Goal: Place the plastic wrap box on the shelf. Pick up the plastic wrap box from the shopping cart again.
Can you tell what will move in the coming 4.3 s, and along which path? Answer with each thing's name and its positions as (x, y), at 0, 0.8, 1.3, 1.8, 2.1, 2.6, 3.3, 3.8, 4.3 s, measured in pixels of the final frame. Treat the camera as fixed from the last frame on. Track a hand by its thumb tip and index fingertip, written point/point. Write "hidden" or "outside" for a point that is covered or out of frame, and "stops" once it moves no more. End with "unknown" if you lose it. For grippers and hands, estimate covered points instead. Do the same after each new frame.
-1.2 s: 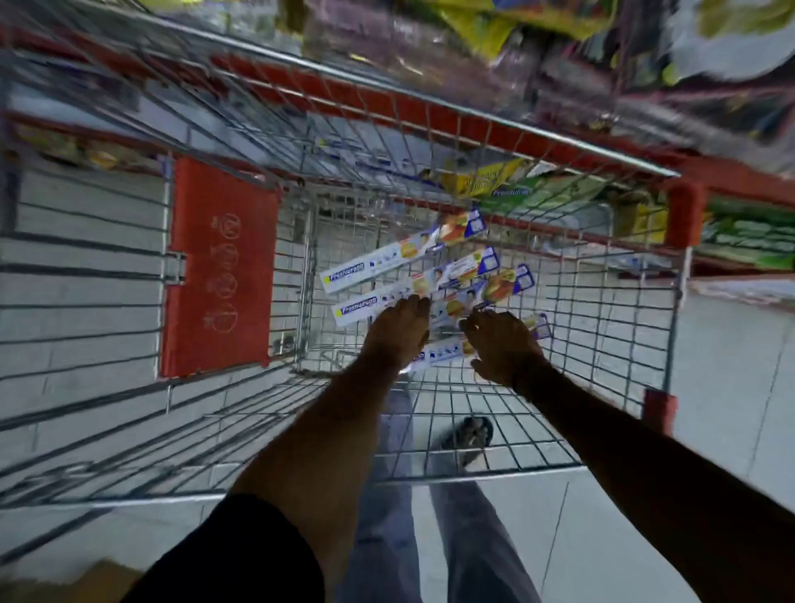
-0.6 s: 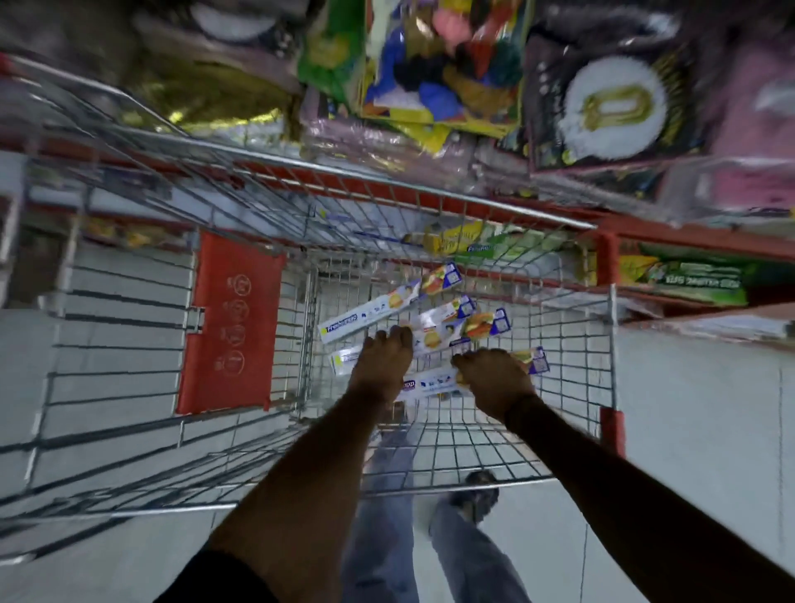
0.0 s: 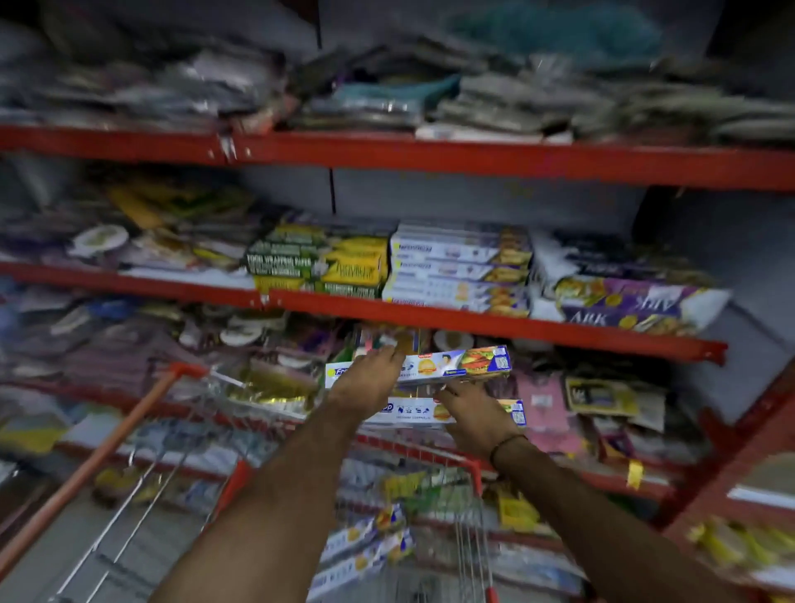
white and blue plastic wrap box: (419, 367) (454, 270) stops
white and blue plastic wrap box: (437, 412) (460, 294) (459, 296) (453, 287) stops
white and blue plastic wrap box: (353, 536) (353, 536) (353, 536) (353, 536) (353, 536) (353, 536) (353, 536) (357, 530) (383, 435)
white and blue plastic wrap box: (355, 567) (355, 567) (355, 567) (355, 567) (355, 567) (355, 567) (355, 567) (377, 567) (414, 474)
left hand: (379, 380)/(401, 347) (423, 266)/(440, 255) (421, 267)/(434, 266) (429, 286)/(430, 264) (422, 288)/(427, 261) (404, 364)/(412, 333) (328, 558)/(337, 537) (333, 547)/(343, 533) (376, 446)/(381, 413)
right hand: (450, 427)/(437, 393) (468, 301)/(460, 275) (473, 305)/(464, 279) (467, 295)/(458, 272) (482, 300)/(465, 269) (434, 376)/(435, 342) (383, 566)/(374, 549) (395, 558)/(386, 552) (458, 476)/(441, 456)

